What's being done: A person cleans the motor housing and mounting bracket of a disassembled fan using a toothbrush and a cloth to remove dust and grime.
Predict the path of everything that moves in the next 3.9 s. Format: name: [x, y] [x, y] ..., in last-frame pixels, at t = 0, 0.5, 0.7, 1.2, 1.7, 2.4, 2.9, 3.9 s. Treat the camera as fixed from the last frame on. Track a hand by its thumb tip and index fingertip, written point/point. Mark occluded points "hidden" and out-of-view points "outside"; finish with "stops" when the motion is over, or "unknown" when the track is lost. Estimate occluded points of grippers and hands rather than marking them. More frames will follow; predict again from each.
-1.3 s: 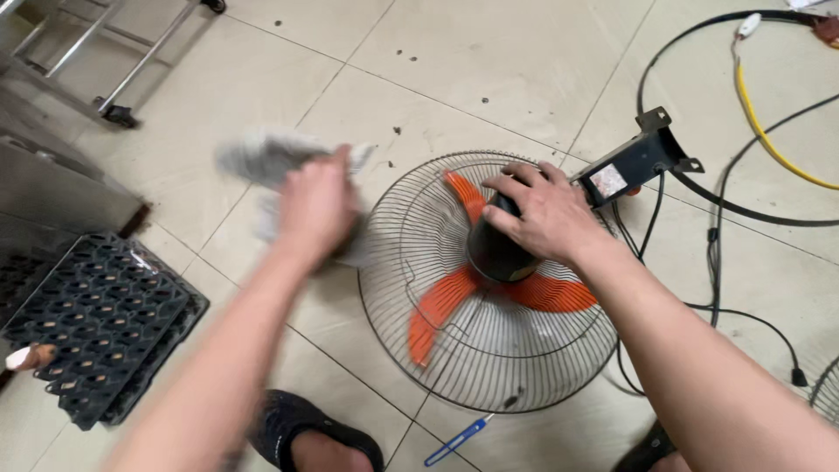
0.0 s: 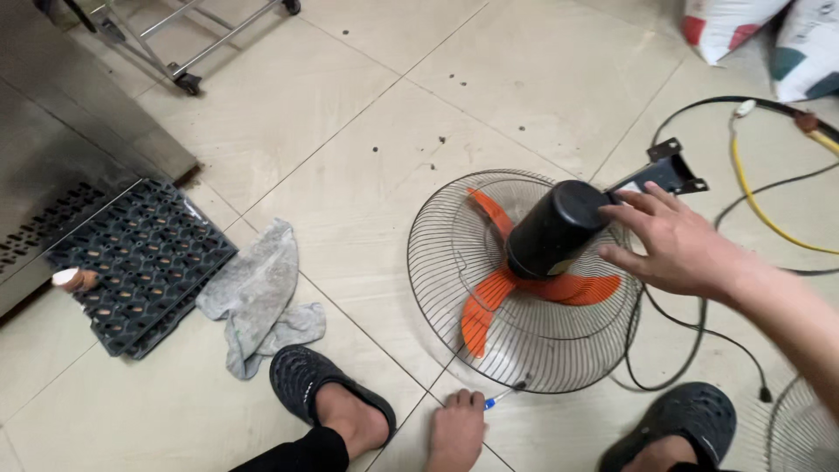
blue toothbrush: [490, 403] [483, 393] [499, 344] [516, 385] [533, 387] [476, 311] [499, 312] [555, 310]
left hand: [487, 427]/[477, 400] [461, 411]/[471, 384] [486, 370]/[477, 345] [502, 400]/[508, 383] [520, 407]/[512, 392] [468, 329]/[459, 345] [478, 336]/[475, 324] [545, 316]/[533, 325]
right hand: [600, 257]/[599, 213] [597, 413]/[589, 424] [572, 378]/[561, 378] [552, 361]/[536, 373] [538, 360]/[530, 374] [544, 364]/[533, 382] [545, 366]/[533, 383] [539, 373]/[538, 374]

